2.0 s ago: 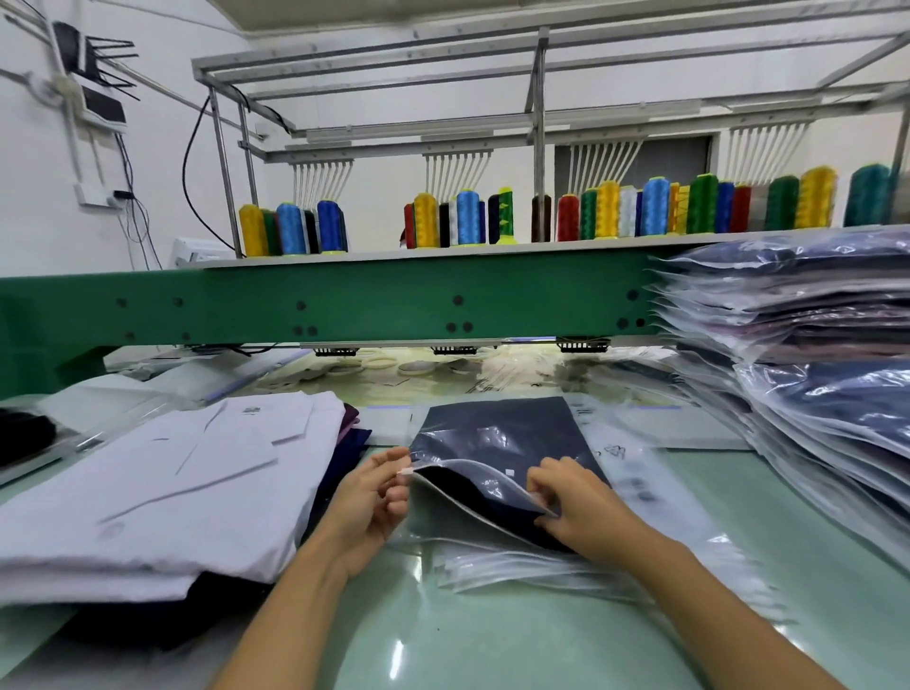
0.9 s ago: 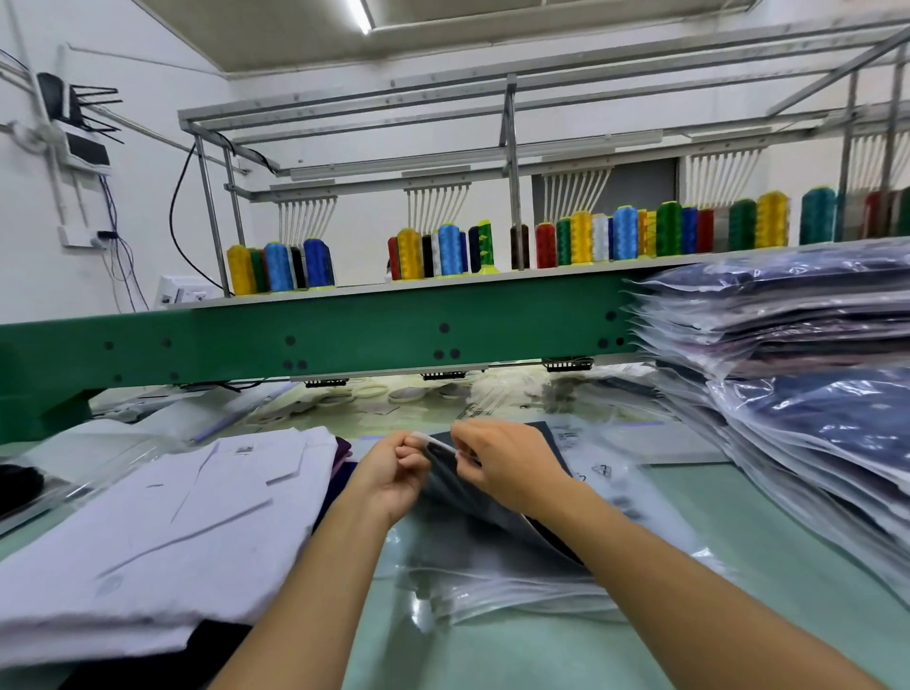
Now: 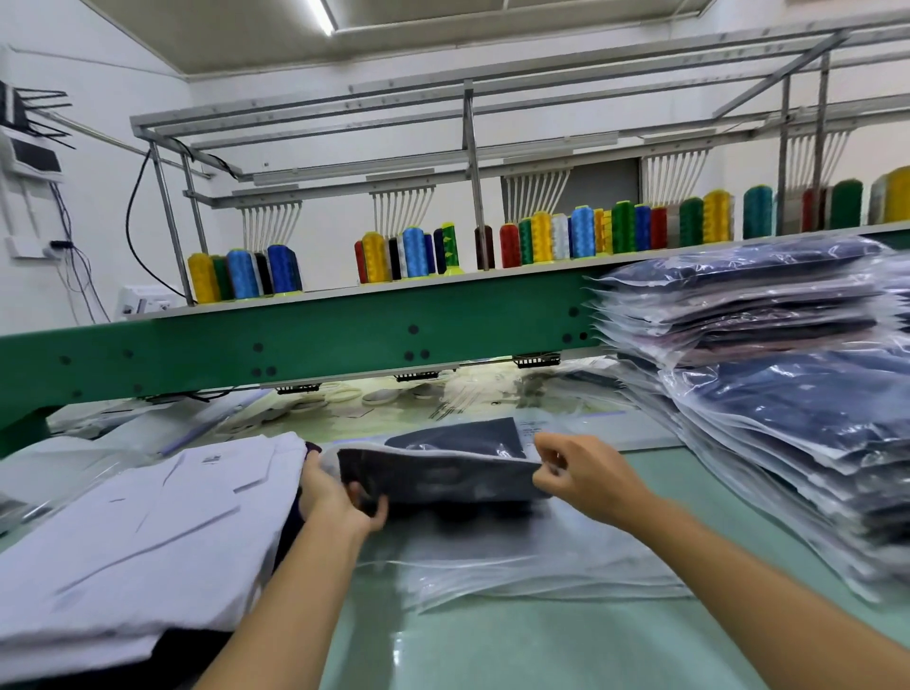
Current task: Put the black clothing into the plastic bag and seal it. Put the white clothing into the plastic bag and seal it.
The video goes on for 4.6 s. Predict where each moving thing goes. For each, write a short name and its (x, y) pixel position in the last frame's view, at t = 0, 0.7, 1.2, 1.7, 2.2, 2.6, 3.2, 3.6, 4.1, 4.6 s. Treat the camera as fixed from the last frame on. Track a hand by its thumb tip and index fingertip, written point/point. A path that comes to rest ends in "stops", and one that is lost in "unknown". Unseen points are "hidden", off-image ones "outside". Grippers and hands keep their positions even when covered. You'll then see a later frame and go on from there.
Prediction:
black garment in clear plastic bag: (444, 467) (458, 461) (502, 366) (617, 335) (847, 367) (878, 394) outside (805, 388) stops
clear plastic zip bag: (519, 548) (519, 548) (519, 548) (519, 548) (519, 548) (519, 548) (519, 548) (519, 548) (519, 548) (474, 498)
left hand: (330, 457)/(343, 464) (416, 427)/(412, 406) (462, 336)/(465, 317) (527, 308)/(542, 292) (682, 337)/(674, 327) (735, 377)/(717, 341) (865, 365)/(797, 357) (756, 347)/(727, 332) (546, 373)/(530, 369) (503, 535)/(467, 511)
right hand: (551, 475)/(565, 467) (518, 431)/(520, 440) (534, 409)/(534, 445) (682, 324)/(690, 321) (897, 321)/outside outside (896, 360)/(895, 354) (886, 343)/(875, 332) (572, 387)/(576, 380) (502, 508)/(503, 497)

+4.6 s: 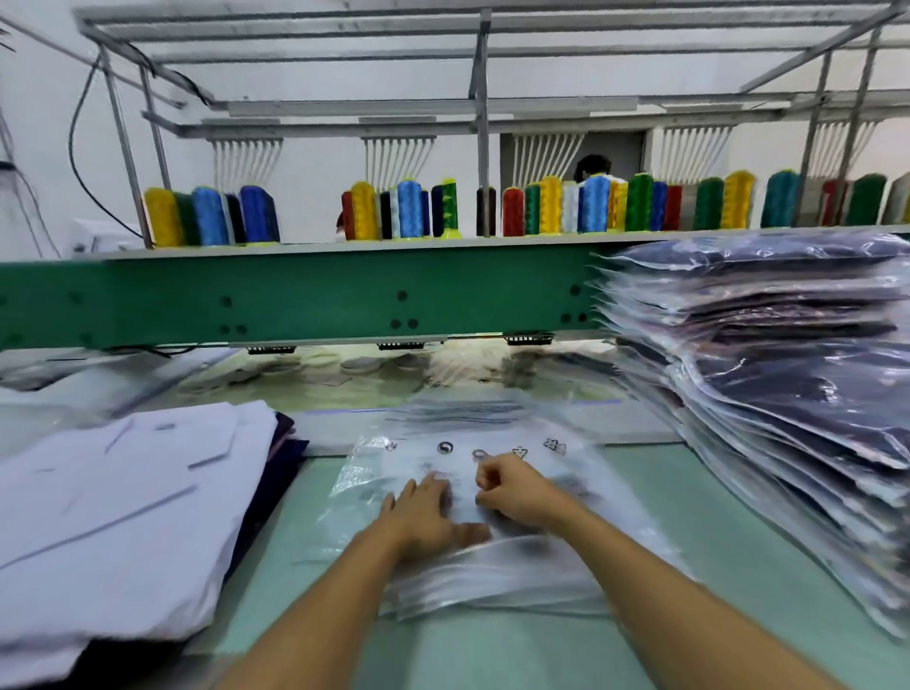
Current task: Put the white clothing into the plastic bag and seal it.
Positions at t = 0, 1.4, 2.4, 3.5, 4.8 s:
clear plastic zip bag: (469, 498) (438, 465) (486, 478) (473, 475) (472, 490)
left hand: (492, 531)/(451, 499) (497, 474)/(490, 473) (388, 475)/(388, 471) (375, 461)/(405, 437) (335, 483)/(331, 445)
right hand: (492, 500)/(495, 490) (496, 469)/(500, 459) (571, 456)/(573, 449) (535, 461)/(496, 447) (435, 469)/(431, 463)

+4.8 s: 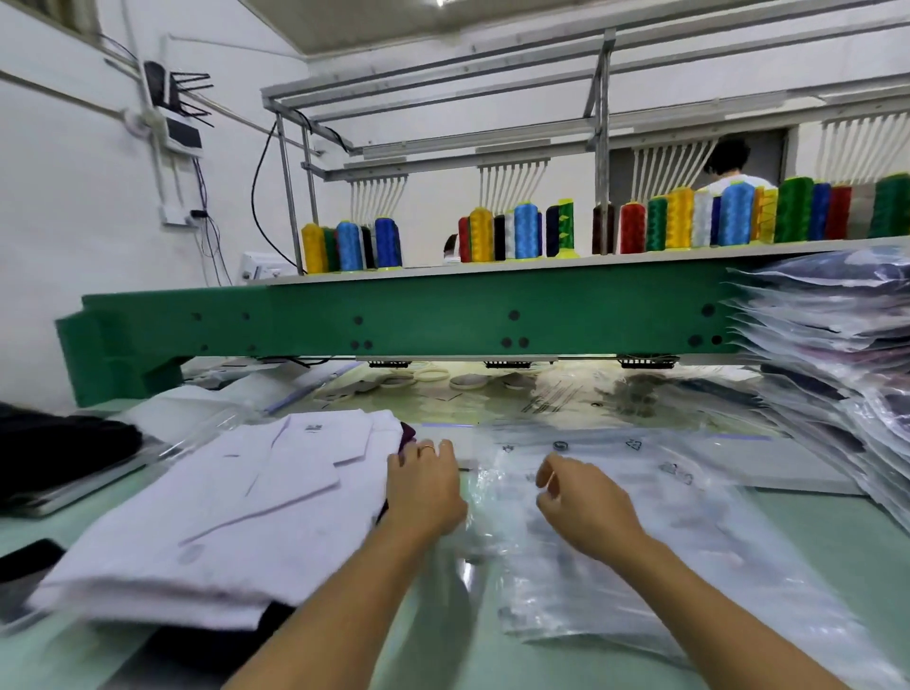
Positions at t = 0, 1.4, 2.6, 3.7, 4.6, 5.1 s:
folded white collared shirt: (249, 505) (321, 508) (636, 430) (665, 451) (694, 488) (659, 473)
clear plastic zip bag: (626, 512) (626, 512) (626, 512) (614, 516) (603, 477) (595, 358)
left hand: (455, 494)/(451, 458) (234, 481)/(185, 480) (531, 489)/(531, 466) (536, 420)/(543, 419) (594, 388)/(635, 372) (650, 382)/(688, 337)
right hand: (555, 493)/(551, 486) (357, 445)/(386, 441) (612, 399)/(617, 381) (707, 444)/(709, 443) (721, 444)/(722, 442) (654, 400)/(640, 397)

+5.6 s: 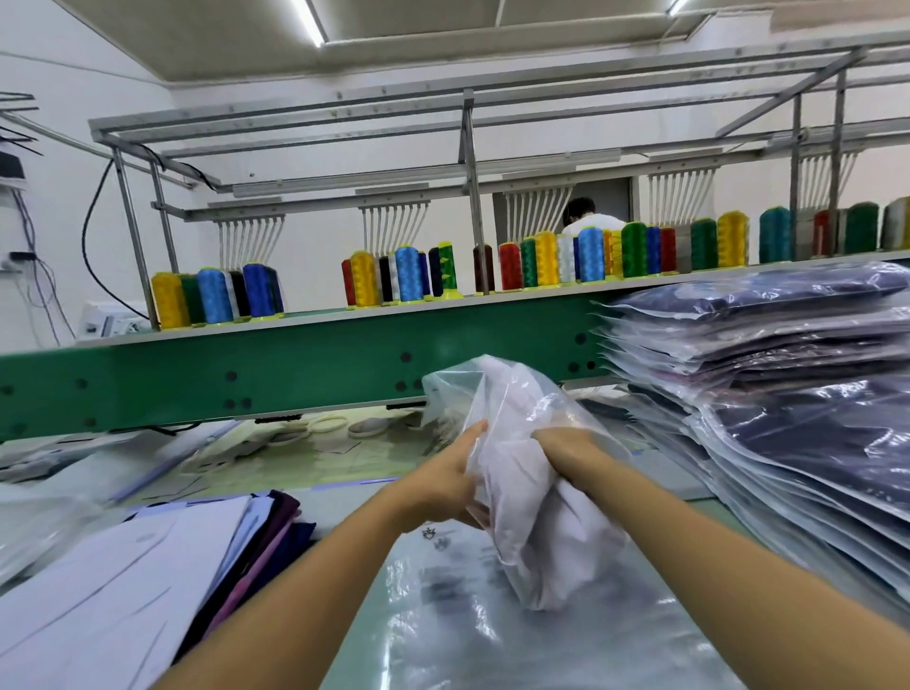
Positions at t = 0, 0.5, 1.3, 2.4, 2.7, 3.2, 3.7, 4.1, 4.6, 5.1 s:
folded white collared shirt: (533, 491) (522, 494) (503, 515) (510, 516) (508, 509) (501, 543) (501, 545) (504, 546) (500, 549) (499, 556)
clear plastic zip bag: (512, 434) (513, 445) (507, 506) (514, 523) (512, 525) (505, 558) (505, 562) (507, 556) (502, 549) (501, 560)
left hand: (503, 500)/(519, 419) (452, 532)/(482, 452) (434, 584)/(461, 537) (437, 559)/(435, 546) (413, 559)/(420, 548) (406, 628)/(411, 623) (390, 600)/(392, 608) (437, 503)/(435, 483) (477, 476)/(468, 455) (464, 481)/(422, 474)
right hand: (534, 435)/(533, 435) (509, 431)/(516, 438) (498, 534)/(523, 494) (607, 589)/(615, 553) (635, 560)/(632, 552) (662, 618)/(634, 622) (616, 552)/(637, 576) (539, 482)/(536, 462) (486, 475)/(486, 450) (504, 472)/(534, 458)

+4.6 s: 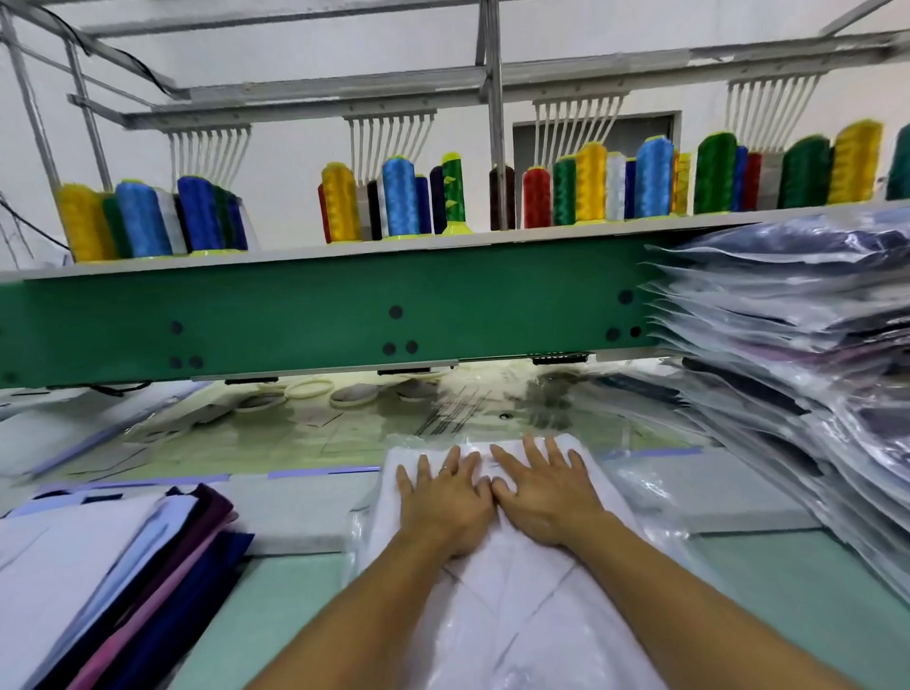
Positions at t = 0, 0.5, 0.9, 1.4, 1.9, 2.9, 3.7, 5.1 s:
folded white collared shirt: (509, 576) (508, 587) (505, 581) (513, 582) (511, 594) (567, 643) (555, 615) (467, 577)
clear plastic zip bag: (512, 583) (511, 598) (509, 596) (519, 598) (517, 608) (560, 652) (545, 624) (462, 588)
left hand: (482, 476)/(472, 445) (465, 484)/(409, 467) (445, 505)/(400, 471) (480, 644)/(436, 573) (417, 653)/(349, 606) (425, 652)/outside (390, 616)/(355, 674) (239, 592)/(251, 645)
right hand: (494, 476)/(495, 439) (520, 473)/(558, 452) (553, 489)/(572, 444) (522, 640)/(533, 563) (594, 622)/(627, 560) outside/(449, 663) (506, 671)/outside (659, 603)/(706, 625)

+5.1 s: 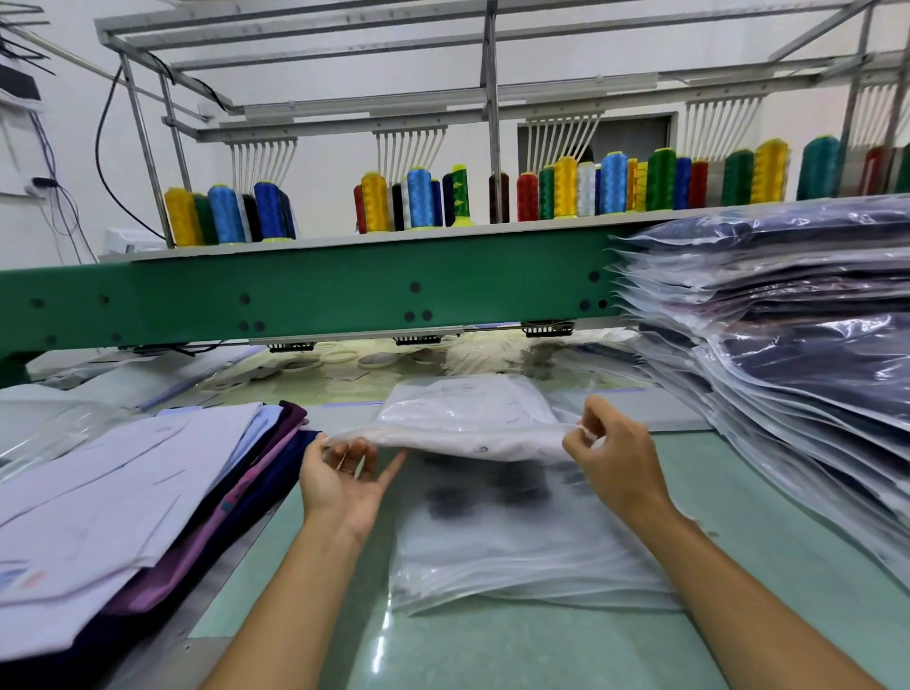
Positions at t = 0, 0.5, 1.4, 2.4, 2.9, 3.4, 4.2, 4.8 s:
folded white collared shirt: (466, 420) (463, 431) (466, 396) (744, 324) outside outside outside outside
clear plastic zip bag: (464, 425) (457, 436) (459, 388) (731, 328) outside outside outside outside
left hand: (334, 430)/(346, 450) (433, 428)/(452, 452) (428, 387)/(432, 376) (580, 289)/(579, 297) (772, 334)/(744, 314) (864, 333)/(831, 276) outside/(875, 338) (895, 352)/(849, 330)
right hand: (578, 437)/(599, 441) (507, 462)/(527, 461) (559, 414)/(560, 416) (860, 268)/(900, 250) outside outside outside outside

